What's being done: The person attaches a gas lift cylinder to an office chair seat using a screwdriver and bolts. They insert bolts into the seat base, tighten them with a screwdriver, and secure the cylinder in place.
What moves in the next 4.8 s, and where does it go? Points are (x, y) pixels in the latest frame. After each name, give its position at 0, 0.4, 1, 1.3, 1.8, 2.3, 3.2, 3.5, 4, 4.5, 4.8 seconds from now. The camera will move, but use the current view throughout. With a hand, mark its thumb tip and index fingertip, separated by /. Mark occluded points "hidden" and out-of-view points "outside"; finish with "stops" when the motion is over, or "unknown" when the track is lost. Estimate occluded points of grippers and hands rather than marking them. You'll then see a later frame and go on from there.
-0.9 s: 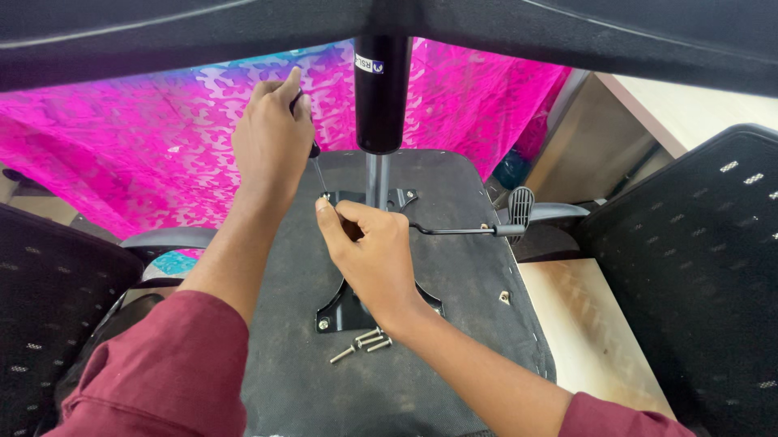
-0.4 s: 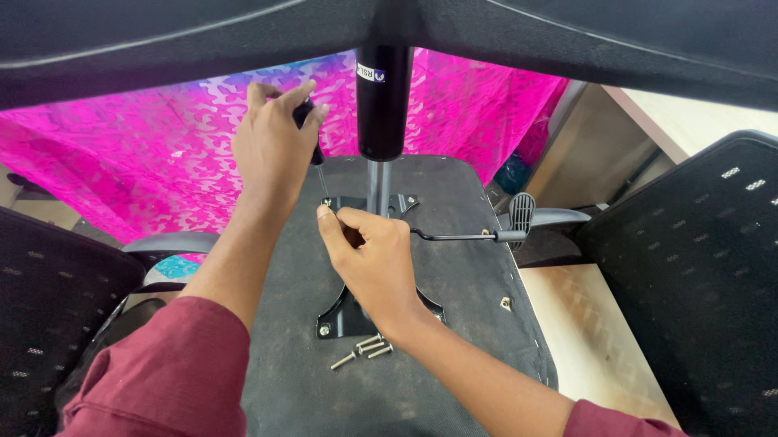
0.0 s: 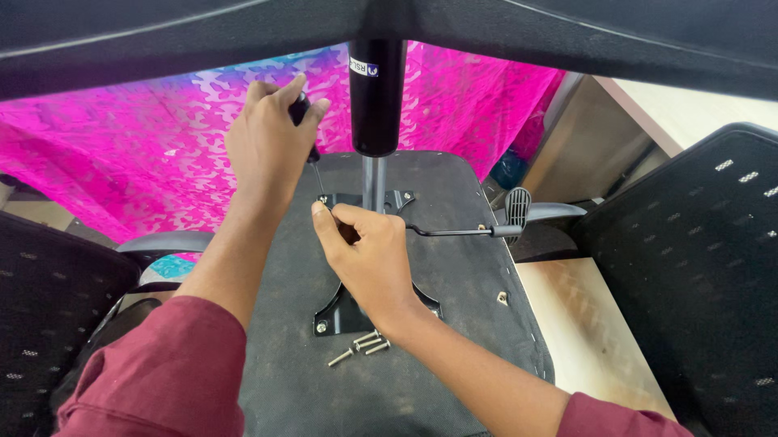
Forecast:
left hand: (316, 104)/(299, 81) (309, 106)/(298, 83) (306, 100)/(298, 74) (309, 103)/(300, 83) (307, 98)/(302, 76) (318, 99)/(313, 82) (312, 106)/(303, 85) (311, 101)/(307, 78) (314, 103)/(301, 77) (323, 105)/(311, 86) (320, 97)/(315, 79)

